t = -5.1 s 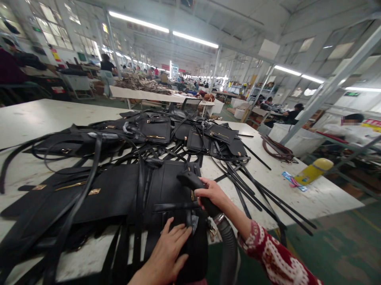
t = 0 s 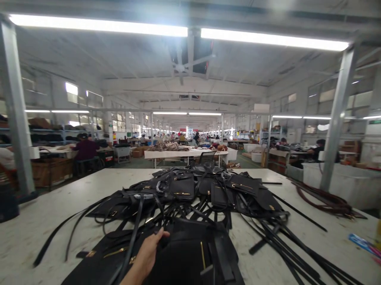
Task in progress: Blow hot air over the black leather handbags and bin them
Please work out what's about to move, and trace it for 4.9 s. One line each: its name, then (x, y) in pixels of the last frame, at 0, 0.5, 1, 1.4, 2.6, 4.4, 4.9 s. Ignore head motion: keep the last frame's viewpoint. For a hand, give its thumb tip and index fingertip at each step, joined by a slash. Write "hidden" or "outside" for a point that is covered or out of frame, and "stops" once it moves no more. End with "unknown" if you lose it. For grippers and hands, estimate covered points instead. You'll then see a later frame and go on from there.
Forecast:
black leather handbag with gold hardware: (185, 255) (179, 281) outside outside outside outside outside

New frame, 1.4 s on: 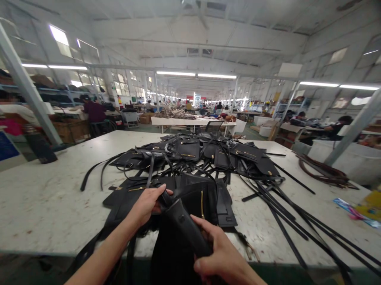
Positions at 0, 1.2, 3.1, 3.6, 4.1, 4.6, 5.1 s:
black handheld nozzle with gray hose: (186, 226) (232, 214) (244, 262) (216, 233) (224, 214) (241, 238) (216, 222)
black leather handbag with gold hardware: (182, 218) (186, 225) (188, 213) (186, 223) (185, 222) stops
left hand: (169, 187)/(172, 194) (171, 209)/(160, 197) (172, 196)/(169, 191) (174, 229)/(170, 223) stops
right hand: (197, 273)/(191, 219) (225, 210)/(222, 203) outside/(242, 248) (212, 242)/(207, 228) (219, 218)/(216, 206) (239, 243)/(235, 231) (215, 228)/(211, 221)

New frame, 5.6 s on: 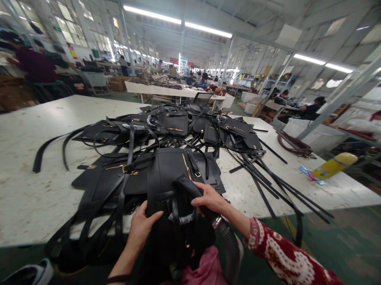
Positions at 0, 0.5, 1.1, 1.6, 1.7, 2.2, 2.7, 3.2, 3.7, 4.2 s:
black handheld nozzle with gray hose: (195, 196) (174, 209) (169, 239) (188, 227) (184, 231) (178, 239) (180, 237) (184, 236) (218, 228) (237, 217)
black leather handbag with gold hardware: (176, 198) (180, 194) (180, 202) (176, 200) (177, 200) (183, 204) (186, 203) (185, 201) (184, 202) (174, 198)
left hand: (162, 211)/(158, 201) (161, 219)/(157, 202) (141, 215)/(147, 210) (151, 215)/(157, 214) (153, 213)/(158, 215) (162, 214)/(164, 218) (163, 211)/(163, 213) (164, 210)/(163, 211) (165, 202)/(154, 193) (167, 174)/(156, 160)
right hand: (194, 204)/(188, 188) (172, 224)/(171, 191) (171, 270)/(165, 224) (194, 258)/(188, 213) (194, 270)/(189, 220) (185, 272)/(182, 223) (187, 270)/(181, 225) (190, 270)/(185, 223) (221, 253)/(216, 212) (235, 229)/(234, 202)

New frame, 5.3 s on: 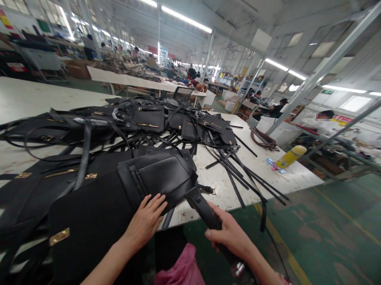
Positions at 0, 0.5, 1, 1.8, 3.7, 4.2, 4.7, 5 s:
black handheld nozzle with gray hose: (207, 215) (206, 190) (208, 197) (179, 232) hidden hidden (151, 183) (142, 203)
black leather handbag with gold hardware: (122, 207) (120, 204) (122, 202) (131, 198) hidden hidden (146, 188) (136, 207)
left hand: (160, 215)/(168, 204) (162, 215)/(170, 206) (159, 212)/(167, 202) (133, 212)/(142, 200) unknown
right hand: (208, 234)/(204, 202) (198, 187)/(197, 181) (203, 193)/(201, 185) (179, 251)/(169, 217) unknown

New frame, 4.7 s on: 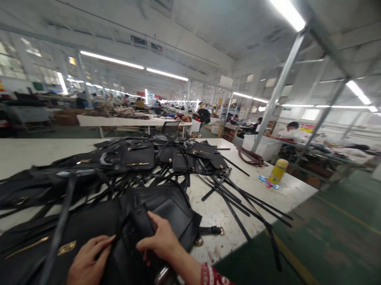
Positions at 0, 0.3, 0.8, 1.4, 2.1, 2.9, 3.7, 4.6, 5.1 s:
black handheld nozzle with gray hose: (146, 234) (137, 263) (185, 217) (180, 202) (202, 238) (193, 261) (232, 273) (182, 269) (158, 240)
black leather handbag with gold hardware: (140, 241) (134, 268) (135, 268) (132, 272) (123, 250) (102, 258) (138, 263) (133, 275) (125, 273)
left hand: (112, 244)/(117, 239) (110, 248)/(114, 246) (119, 245)/(110, 239) (120, 244)/(113, 239) (106, 232)/(93, 247) (104, 217)/(98, 217) (160, 284)/(169, 282) outside outside
right hand: (132, 256)/(146, 215) (128, 282)/(135, 233) (176, 210)/(177, 204) (171, 197)/(172, 195) (198, 249)/(196, 219) outside/(187, 237) outside/(229, 249) (178, 282)/(170, 246) (151, 250)/(156, 213)

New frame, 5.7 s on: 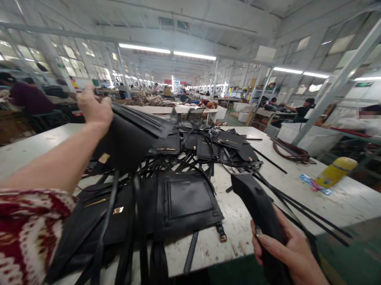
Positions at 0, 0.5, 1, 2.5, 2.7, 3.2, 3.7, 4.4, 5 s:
black handheld nozzle with gray hose: (263, 218) (249, 243) (231, 219) (191, 252) (204, 260) outside outside (187, 280) (204, 274)
black leather handbag with gold hardware: (131, 139) (120, 146) stops
black leather handbag with gold hardware: (170, 206) (170, 206) (170, 206) (164, 230) (165, 233) (164, 233) (167, 232) (167, 231) (165, 247)
left hand: (119, 101)/(103, 98) (177, 228)/(179, 205) (161, 230)/(169, 222) (159, 266)/(163, 262) (158, 274)/(159, 268) (153, 267)/(163, 279) (163, 257)/(169, 256) (167, 246)/(167, 256) (170, 269)/(174, 276)
right hand: (260, 234)/(259, 202) (243, 247)/(249, 221) (225, 212)/(223, 208) (184, 260)/(187, 222) (200, 275)/(197, 233) outside/(180, 266) outside/(204, 264) outside/(185, 257) outside/(198, 248)

